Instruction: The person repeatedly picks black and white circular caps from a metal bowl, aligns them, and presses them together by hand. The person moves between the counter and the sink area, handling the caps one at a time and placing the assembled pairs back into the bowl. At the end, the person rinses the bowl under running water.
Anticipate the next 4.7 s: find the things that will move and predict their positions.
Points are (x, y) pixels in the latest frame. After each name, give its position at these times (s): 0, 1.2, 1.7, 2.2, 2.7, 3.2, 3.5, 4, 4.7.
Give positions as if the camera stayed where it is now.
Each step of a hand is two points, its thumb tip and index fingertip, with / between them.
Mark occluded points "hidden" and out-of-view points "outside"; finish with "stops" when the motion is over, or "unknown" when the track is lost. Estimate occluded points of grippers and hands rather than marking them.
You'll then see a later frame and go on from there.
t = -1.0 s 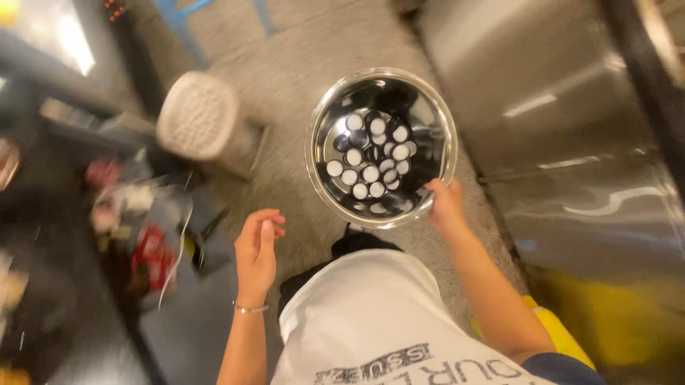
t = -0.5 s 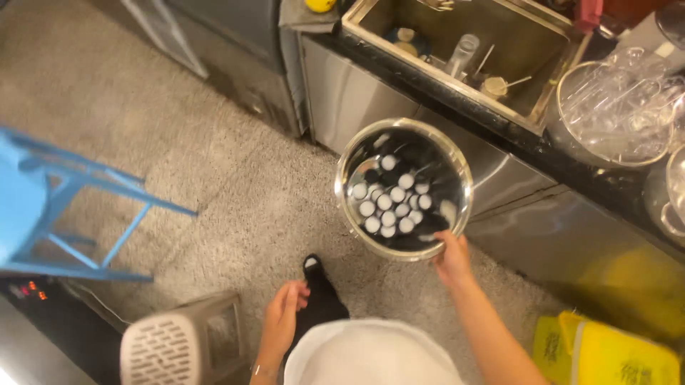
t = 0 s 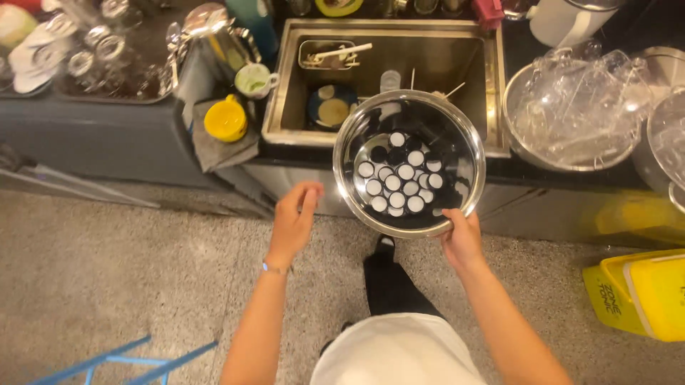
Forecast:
steel bowl of black and white caps: (409, 164) (389, 89) (399, 89) (409, 85) (376, 72) (378, 79) (383, 71) (400, 93) (397, 96)
left hand: (313, 192)/(321, 191) (407, 22)/(411, 0) (408, 38)/(414, 19) (390, 48)/(391, 42) (306, 75)/(314, 79) (308, 82)/(312, 86) (332, 75)/(323, 68) (386, 25)/(374, 6) (398, 24)/(383, 17)
right hand: (447, 213)/(451, 195) (411, 121)/(415, 114) (417, 116)/(425, 108) (429, 116)/(443, 101) (401, 99)/(410, 88) (405, 100)/(410, 87) (412, 103)/(420, 92) (419, 121)/(433, 109) (414, 122)/(427, 108)

